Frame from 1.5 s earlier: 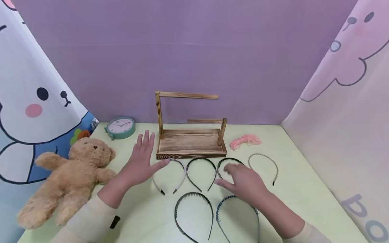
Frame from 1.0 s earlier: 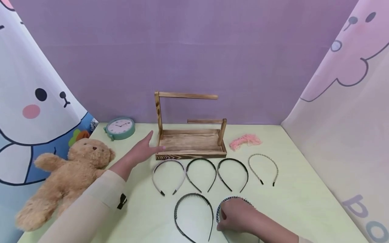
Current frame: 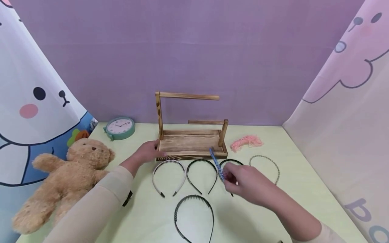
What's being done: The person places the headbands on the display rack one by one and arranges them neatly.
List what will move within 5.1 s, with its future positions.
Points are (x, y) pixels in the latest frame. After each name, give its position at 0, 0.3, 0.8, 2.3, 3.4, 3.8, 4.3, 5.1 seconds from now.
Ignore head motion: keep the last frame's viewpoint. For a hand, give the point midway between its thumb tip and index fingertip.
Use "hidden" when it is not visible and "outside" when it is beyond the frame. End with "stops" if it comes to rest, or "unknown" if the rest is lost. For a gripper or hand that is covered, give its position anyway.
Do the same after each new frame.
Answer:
blue beaded headband: (218, 166) (204, 143) (187, 126) (222, 129) stops
black headband with pink beads: (194, 217) (194, 217) (194, 217) (194, 217) (194, 217) (190, 213) (177, 183) (191, 130)
right hand: (225, 182) (206, 157) (191, 141) (223, 143) (179, 231) (181, 234) (182, 198) (196, 139)

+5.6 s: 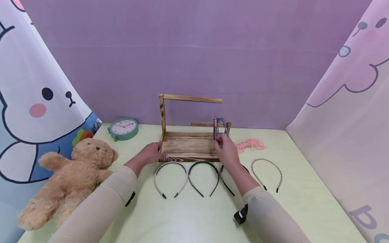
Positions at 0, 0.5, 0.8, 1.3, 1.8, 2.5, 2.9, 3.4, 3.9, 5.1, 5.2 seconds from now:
thin gold headband: (267, 174) (267, 174) (267, 174) (267, 174) (265, 177) (262, 159) (260, 137) (219, 127) (195, 131) (208, 137) (207, 137)
right hand: (213, 141) (216, 143) (221, 145) (248, 158) (256, 172) (261, 157) (264, 138) (225, 134) (201, 138) (212, 140) (214, 140)

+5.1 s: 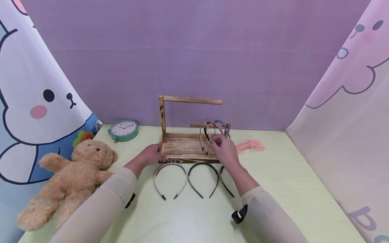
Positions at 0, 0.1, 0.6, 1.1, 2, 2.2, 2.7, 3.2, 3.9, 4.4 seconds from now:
black rhinestone headband: (232, 180) (232, 180) (232, 180) (235, 180) (239, 170) (225, 169) (192, 140) (197, 134) (199, 136) (200, 136)
right hand: (211, 141) (213, 141) (221, 165) (221, 181) (230, 167) (224, 166) (198, 147) (199, 140) (202, 144) (193, 177)

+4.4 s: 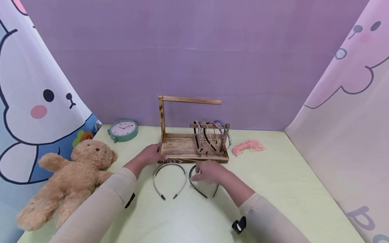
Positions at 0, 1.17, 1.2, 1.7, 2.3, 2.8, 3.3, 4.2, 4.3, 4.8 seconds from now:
black rhinestone headband: (204, 180) (210, 168) (210, 167) (217, 125) (235, 99) (220, 100) (195, 103) (172, 111) stops
right hand: (193, 177) (209, 169) (210, 168) (224, 135) (233, 110) (220, 109) (196, 111) (171, 119) (171, 119) (170, 139)

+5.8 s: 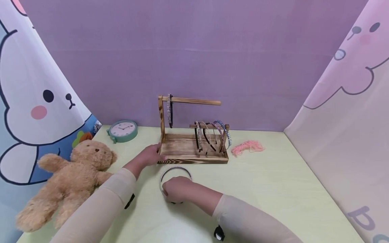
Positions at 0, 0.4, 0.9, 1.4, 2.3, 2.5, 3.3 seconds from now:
light pink headband: (176, 182) (176, 184) (180, 179) (185, 157) (225, 102) (234, 99) (207, 99)
right hand: (168, 198) (171, 204) (181, 193) (189, 170) (226, 118) (231, 114) (204, 112)

